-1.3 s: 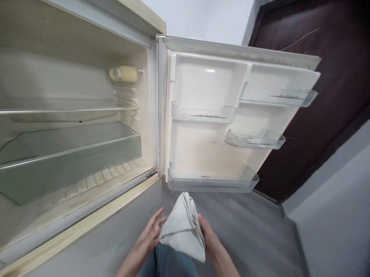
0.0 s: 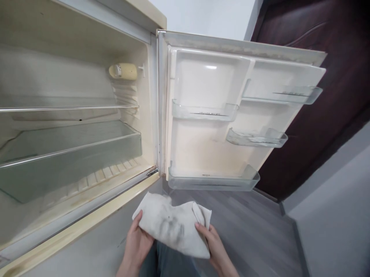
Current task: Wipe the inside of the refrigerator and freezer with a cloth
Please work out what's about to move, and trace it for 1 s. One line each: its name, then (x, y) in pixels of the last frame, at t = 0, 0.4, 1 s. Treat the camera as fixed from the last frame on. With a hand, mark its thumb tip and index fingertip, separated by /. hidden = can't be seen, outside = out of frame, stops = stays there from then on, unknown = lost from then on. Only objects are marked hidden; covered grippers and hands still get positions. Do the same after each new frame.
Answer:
white cleaning cloth: (172, 225) (175, 226) (184, 233)
left hand: (146, 212)/(149, 202) (156, 220)/(158, 212) (159, 226)/(163, 221)

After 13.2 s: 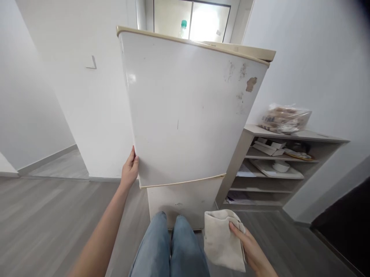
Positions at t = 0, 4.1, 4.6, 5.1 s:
white cleaning cloth: (224, 239) (151, 185) (150, 188) (153, 228)
large white refrigerator door: (188, 115) (198, 122) stops
small white freezer door: (182, 200) (186, 203) (188, 207) (186, 221)
right hand: (230, 222)/(223, 219) (158, 182)/(155, 179) (153, 183)/(155, 183) (156, 217)/(156, 213)

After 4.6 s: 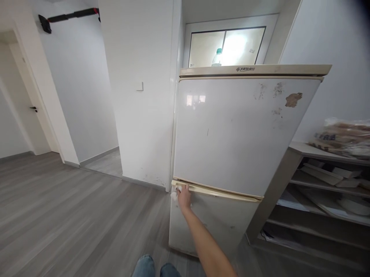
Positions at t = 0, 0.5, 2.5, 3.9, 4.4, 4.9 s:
white cleaning cloth: (176, 193) (180, 234) outside hidden hidden hidden
small white freezer door: (213, 223) (211, 237) outside (299, 264) stops
right hand: (180, 189)/(181, 189) (183, 223)/(183, 219) outside unknown

